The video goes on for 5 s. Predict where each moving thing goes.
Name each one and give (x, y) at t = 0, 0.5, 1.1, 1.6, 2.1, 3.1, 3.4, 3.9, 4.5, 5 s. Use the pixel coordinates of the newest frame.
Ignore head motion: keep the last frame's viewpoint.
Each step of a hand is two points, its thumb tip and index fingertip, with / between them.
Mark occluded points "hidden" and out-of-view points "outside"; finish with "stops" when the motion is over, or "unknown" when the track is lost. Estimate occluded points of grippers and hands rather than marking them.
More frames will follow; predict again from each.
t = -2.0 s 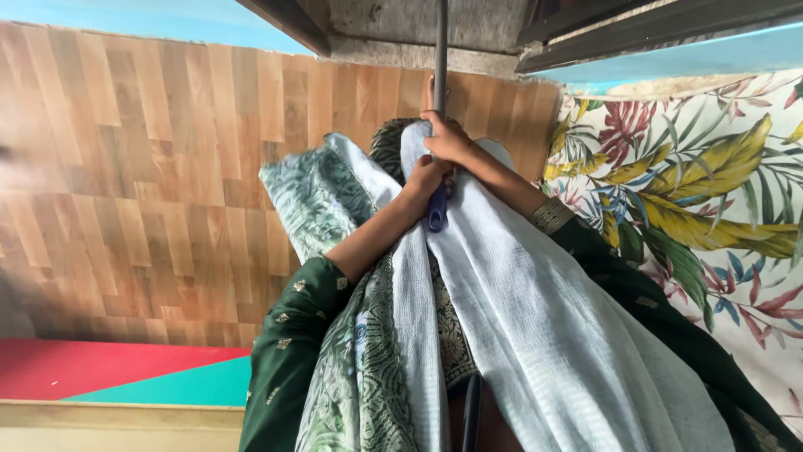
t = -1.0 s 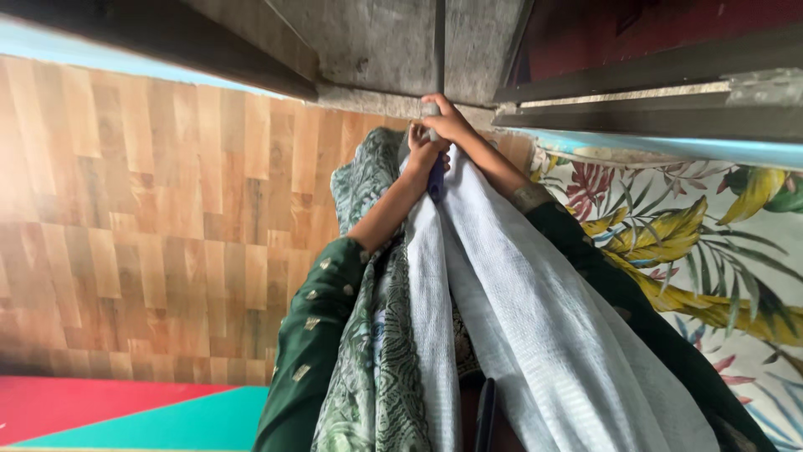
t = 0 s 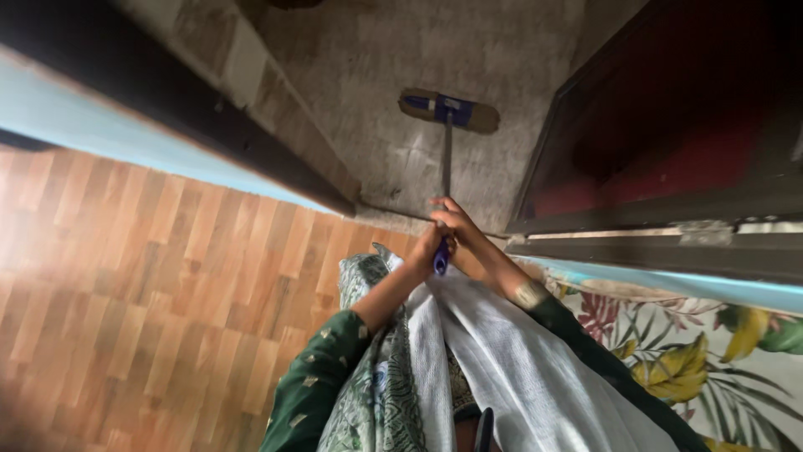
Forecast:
flat mop with grey pole and blue grip: (447, 169) (445, 178) (431, 226) (438, 164) (441, 217) (429, 262) (431, 279) (431, 220) (461, 232) (454, 283)
left hand: (435, 224)/(449, 233) (444, 251)/(442, 255) (427, 296)/(425, 299) (444, 224)/(446, 228) (460, 279)/(460, 286) (430, 320)/(431, 331) (431, 353)/(431, 359) (420, 286)/(421, 298) (461, 298)/(461, 310) (447, 354)/(445, 370)
right hand: (433, 215)/(430, 202) (425, 235)/(424, 217) (414, 280)/(408, 267) (436, 209)/(437, 197) (444, 265)/(436, 250) (422, 311)/(420, 295) (422, 337)/(422, 317) (411, 271)/(415, 257) (453, 286)/(462, 266) (438, 336)/(447, 313)

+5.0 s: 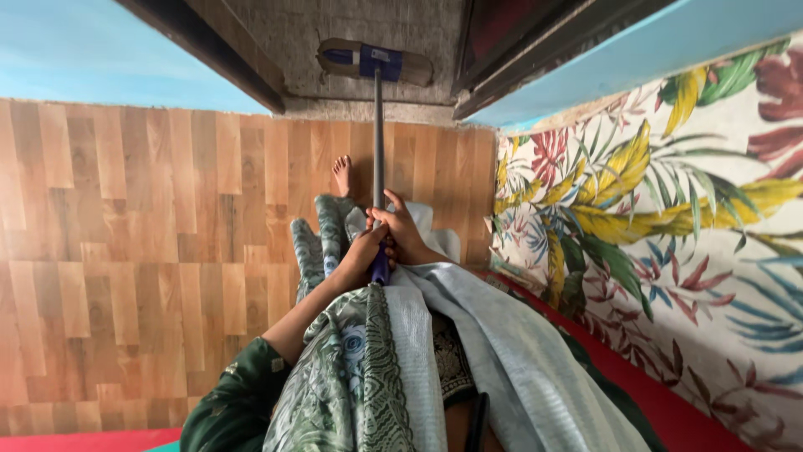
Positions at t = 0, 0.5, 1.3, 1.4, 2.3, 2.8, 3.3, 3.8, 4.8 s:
flat mop with grey pole and blue grip: (379, 151) (386, 53) (387, 162) (389, 164) (409, 72) (397, 144) (405, 101) (412, 91) (393, 83)
left hand: (386, 222)/(387, 237) (384, 129)/(386, 142) (388, 226)/(390, 237) (390, 228)/(390, 238) (418, 149)/(420, 157) (408, 223)/(408, 235) (421, 184)/(420, 192) (426, 167)/(426, 173) (396, 152)/(402, 160)
right hand: (376, 209)/(383, 189) (379, 109)/(387, 98) (378, 214)/(376, 213) (378, 213)/(382, 206) (409, 136)/(416, 120) (394, 209)/(402, 182) (405, 168)/(408, 146) (415, 154)/(417, 132) (390, 145)/(390, 122)

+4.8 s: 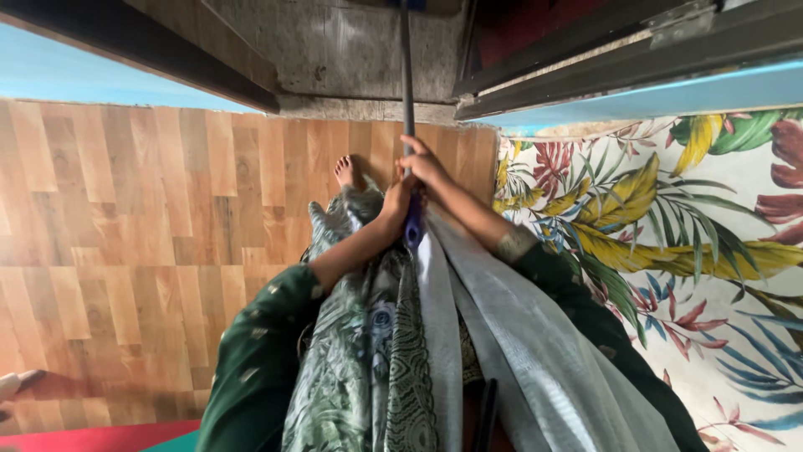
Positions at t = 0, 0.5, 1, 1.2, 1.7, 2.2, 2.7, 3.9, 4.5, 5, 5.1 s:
flat mop with grey pole and blue grip: (408, 98) (444, 122) (448, 192) (446, 173) (405, 87) (427, 143) (427, 141) (388, 137) (386, 88) (376, 96) (372, 100)
left hand: (408, 174)/(414, 182) (451, 190)/(475, 159) (504, 278)/(523, 258) (503, 252)/(505, 242) (424, 154)/(436, 131) (481, 238)/(486, 222) (481, 259)/(487, 238) (415, 221)/(427, 204) (430, 213)/(437, 193) (424, 201)/(426, 180) (423, 206)/(422, 181)
right hand: (401, 161)/(401, 135) (457, 206)/(462, 179) (531, 355)/(524, 310) (515, 324)/(514, 285) (412, 188)/(421, 147) (480, 269)/(482, 234) (489, 277)/(487, 238) (407, 232)/(407, 211) (426, 225)/(429, 193) (416, 214)/(414, 188) (419, 218)/(425, 186)

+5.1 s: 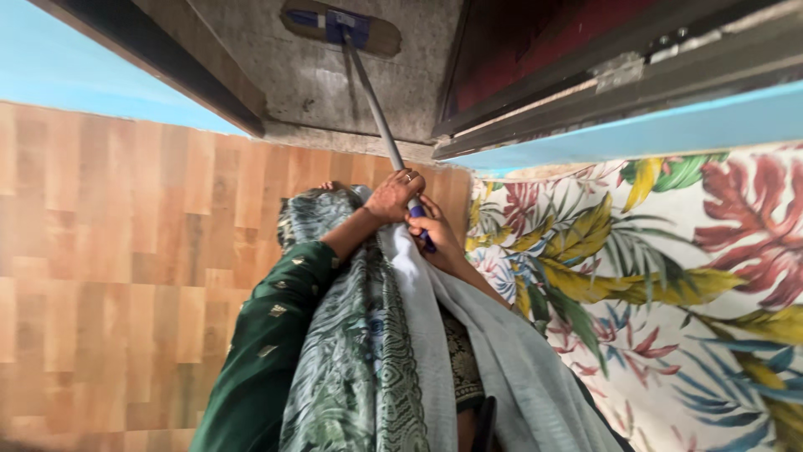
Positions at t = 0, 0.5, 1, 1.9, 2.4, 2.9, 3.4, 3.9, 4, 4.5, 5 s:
flat mop with grey pole and blue grip: (379, 116) (388, 181) (372, 94) (371, 126) (361, 93) (364, 107) (363, 139) (355, 42) (357, 38) (369, 115) (382, 168)
left hand: (418, 212)/(418, 189) (418, 256)/(410, 241) (398, 168)/(396, 154) (398, 201)/(403, 192) (380, 153)/(383, 147) (387, 164)/(384, 161) (396, 227)/(396, 215) (371, 119)/(371, 111) (372, 107)/(369, 100) (380, 187)/(383, 181) (405, 243)/(410, 231)
right hand: (415, 222)/(420, 195) (397, 273)/(405, 244) (381, 175)/(391, 157) (372, 211)/(383, 212) (359, 175)/(363, 171) (367, 190)/(371, 186) (369, 241)/(375, 240) (347, 142)/(356, 137) (347, 126)/(353, 118) (360, 217)/(364, 212) (375, 258)/(385, 258)

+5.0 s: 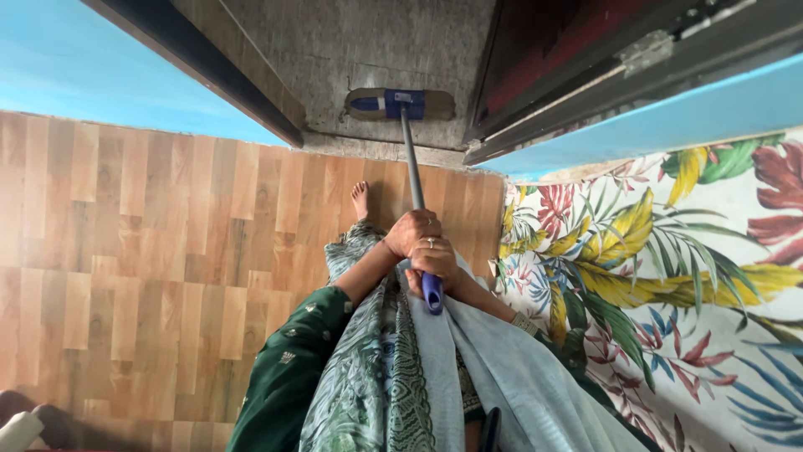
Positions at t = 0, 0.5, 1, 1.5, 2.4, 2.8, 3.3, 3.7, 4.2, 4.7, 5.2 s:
flat mop with grey pole and blue grip: (414, 176) (401, 95) (419, 127) (412, 183) (401, 115) (406, 189) (407, 166) (388, 109) (394, 150) (383, 151) (389, 95)
left hand: (437, 250)/(442, 239) (405, 175)/(407, 171) (439, 204)/(436, 197) (446, 264)/(444, 251) (427, 188)/(428, 182) (461, 257)/(459, 248) (466, 244)/(461, 235) (425, 177)/(418, 169) (430, 224)/(435, 215) (422, 236)/(426, 222) (402, 167)/(406, 159)
right hand: (408, 268)/(418, 267) (385, 195)/(381, 184) (419, 223)/(423, 219) (423, 284)/(435, 284) (406, 214)/(406, 207) (430, 283)/(435, 280) (439, 257)/(446, 249) (396, 194)/(398, 187) (402, 248)/(406, 244) (394, 250)/(402, 251) (392, 191)/(387, 181)

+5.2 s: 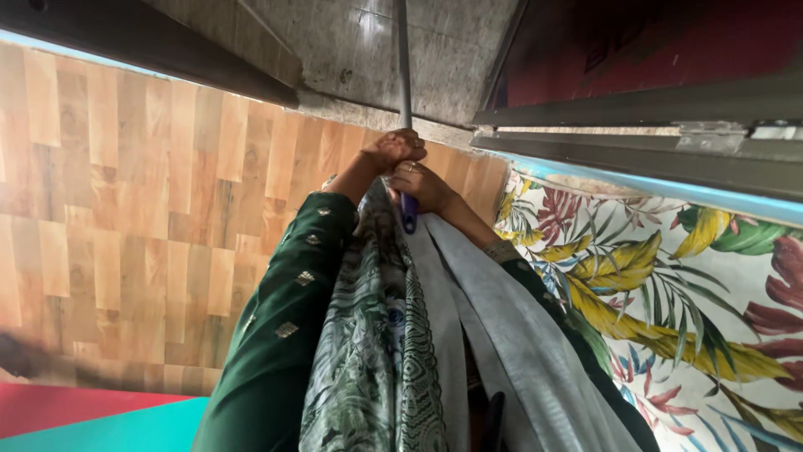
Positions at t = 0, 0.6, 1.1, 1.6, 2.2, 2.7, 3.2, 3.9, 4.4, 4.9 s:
flat mop with grey pole and blue grip: (405, 85) (411, 188) (406, 141) (429, 7) (413, 41) (415, 157) (403, 59) (412, 23) (417, 178) (418, 152)
left hand: (410, 166)/(415, 158) (431, 257)/(432, 247) (425, 228)/(422, 218) (430, 92)/(434, 87) (413, 120)/(418, 113) (419, 206)/(429, 188) (409, 130)/(420, 113) (413, 112)/(415, 105) (423, 236)/(431, 220) (427, 233)/(429, 223)
right hand: (398, 200)/(394, 188) (405, 295)/(407, 292) (397, 256)/(400, 255) (418, 117)/(415, 105) (400, 147)/(400, 142) (403, 233)/(404, 234) (392, 136)/(393, 131) (393, 133)/(393, 126) (405, 259)/(405, 258) (405, 249)/(407, 252)

